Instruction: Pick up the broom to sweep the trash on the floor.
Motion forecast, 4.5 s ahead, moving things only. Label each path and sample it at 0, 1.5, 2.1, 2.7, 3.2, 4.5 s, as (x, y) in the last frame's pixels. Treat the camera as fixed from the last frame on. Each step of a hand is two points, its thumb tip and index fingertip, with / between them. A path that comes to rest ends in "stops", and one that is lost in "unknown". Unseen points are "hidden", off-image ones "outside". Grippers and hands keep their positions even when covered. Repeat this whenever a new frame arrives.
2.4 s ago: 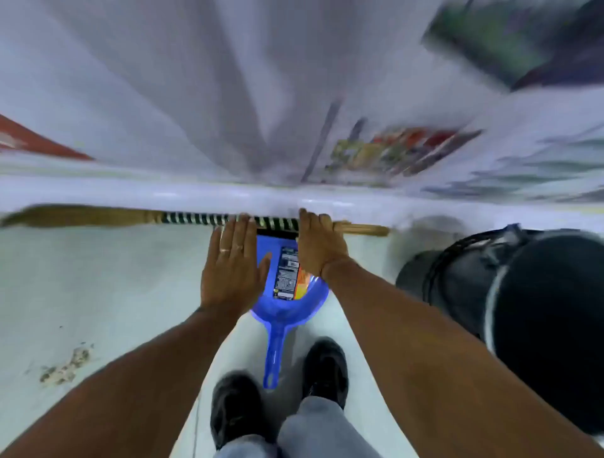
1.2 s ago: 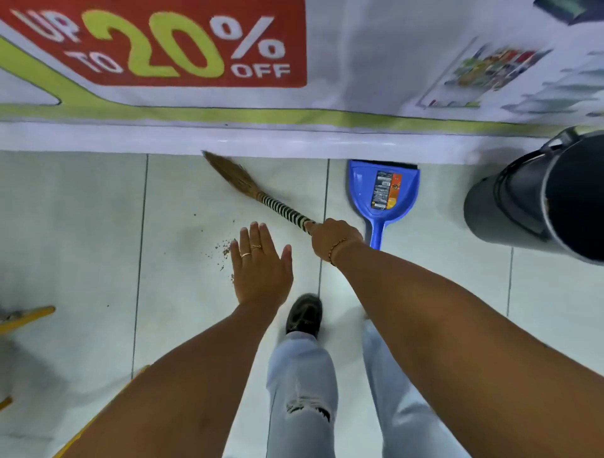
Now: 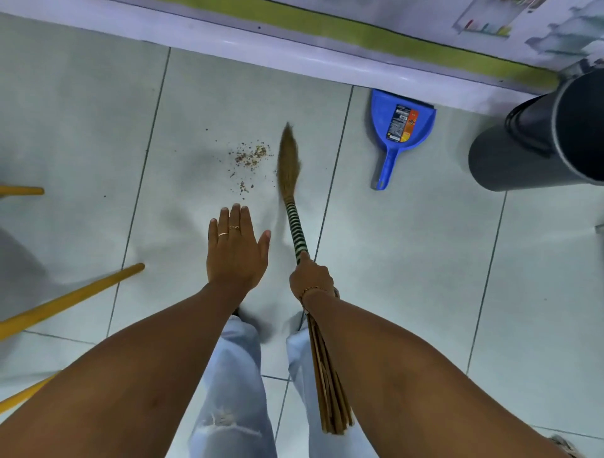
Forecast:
grass broom with striped handle: (296, 231) (176, 242) (176, 175) (248, 110) (245, 99) (239, 90)
small pile of brown crumbs: (248, 159) (221, 150) (212, 149) stops
left hand: (264, 233)/(240, 209) (126, 233)/(106, 205) (107, 197)/(82, 169) (201, 108)/(173, 96) (220, 100)/(191, 90) (192, 92)/(168, 84)
right hand: (301, 266)/(304, 253) (164, 271)/(177, 270) (177, 219)/(194, 201) (272, 135)/(273, 132) (304, 143)/(292, 126) (316, 112)/(296, 102)

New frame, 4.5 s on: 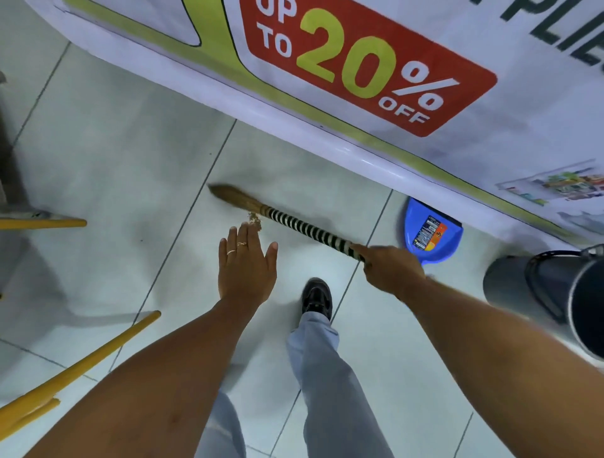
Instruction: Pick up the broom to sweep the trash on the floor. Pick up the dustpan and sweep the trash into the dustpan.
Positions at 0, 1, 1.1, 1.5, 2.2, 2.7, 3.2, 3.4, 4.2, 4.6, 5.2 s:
grass broom with striped handle: (302, 227) (157, 320) (165, 330) (164, 352) (215, 336) (183, 377) (168, 334) (168, 324) (271, 343) (439, 385) (533, 312)
left hand: (268, 247)/(247, 228) (98, 288)/(90, 258) (105, 302)/(99, 271) (122, 338)/(117, 306) (141, 345)/(135, 313) (116, 328)/(110, 294) (108, 319)/(102, 287) (116, 320)/(110, 287) (226, 375)/(215, 336) (381, 396)/(364, 353) (476, 306)/(455, 289)
right hand: (366, 269)/(349, 248) (150, 358)/(156, 350) (156, 376)/(165, 360) (165, 408)/(174, 390) (208, 405)/(224, 380) (159, 412)/(163, 405) (152, 364)/(154, 358) (154, 356)/(156, 348) (246, 400)/(264, 375) (406, 434)/(421, 408) (514, 340)/(509, 336)

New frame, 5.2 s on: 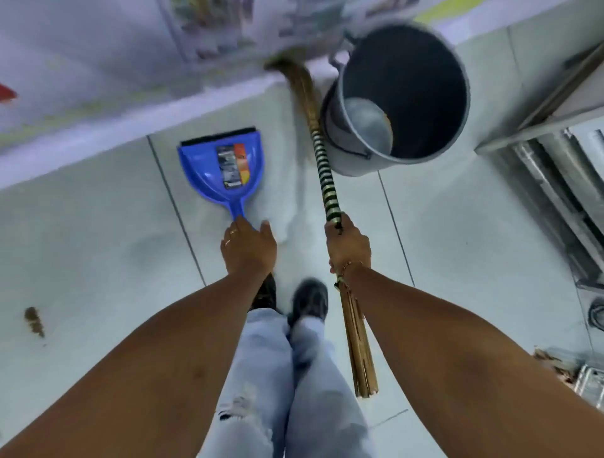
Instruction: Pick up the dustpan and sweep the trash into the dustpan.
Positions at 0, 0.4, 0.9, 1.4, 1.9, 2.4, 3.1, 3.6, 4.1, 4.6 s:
grass broom with striped handle: (325, 173) (305, 167) (303, 171) (250, 283) (77, 415) (13, 393) (109, 359) (131, 355) (140, 356) (129, 351)
blue plastic dustpan: (226, 171) (226, 171) (223, 173) (168, 254) outside outside (10, 396) (5, 384) (4, 381) outside
small pile of brown crumbs: (34, 321) (34, 321) (34, 321) (34, 321) (34, 321) (34, 321) (34, 321) (34, 321) (15, 371) outside
left hand: (264, 221)/(240, 218) (271, 201)/(249, 194) (240, 226)/(224, 222) (191, 344)/(168, 334) outside outside outside outside outside outside
right hand: (326, 221)/(330, 215) (306, 223)/(312, 224) (306, 226)/(315, 222) (256, 330)/(271, 327) (85, 454)/(126, 429) (12, 425)/(40, 401) (117, 382)/(123, 368) (143, 379)/(146, 365) (150, 379)/(153, 365) (140, 374)/(142, 361)

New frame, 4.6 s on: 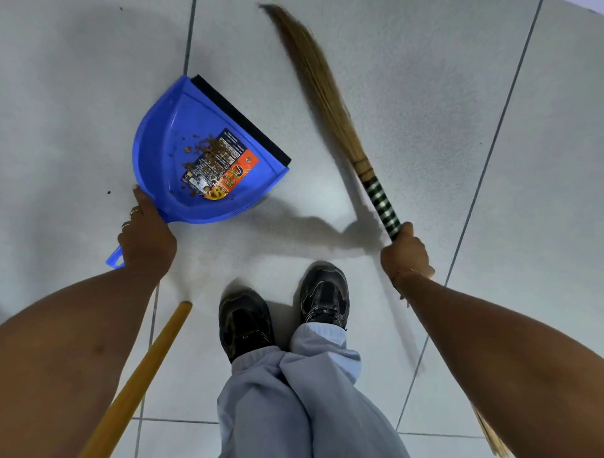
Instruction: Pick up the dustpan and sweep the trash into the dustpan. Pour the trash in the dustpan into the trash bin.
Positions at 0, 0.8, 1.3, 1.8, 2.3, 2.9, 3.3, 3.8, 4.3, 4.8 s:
grass broom with striped handle: (389, 217) outside outside outside outside outside outside outside outside outside
blue plastic dustpan: (202, 159) outside outside outside outside outside outside outside (587, 4) outside
small pile of brown crumbs: (208, 156) outside outside outside hidden hidden hidden hidden hidden hidden
left hand: (161, 231)/(133, 188) (471, 246)/(411, 189) outside outside outside outside unknown
right hand: (395, 251)/(395, 238) outside outside outside outside outside outside outside outside outside

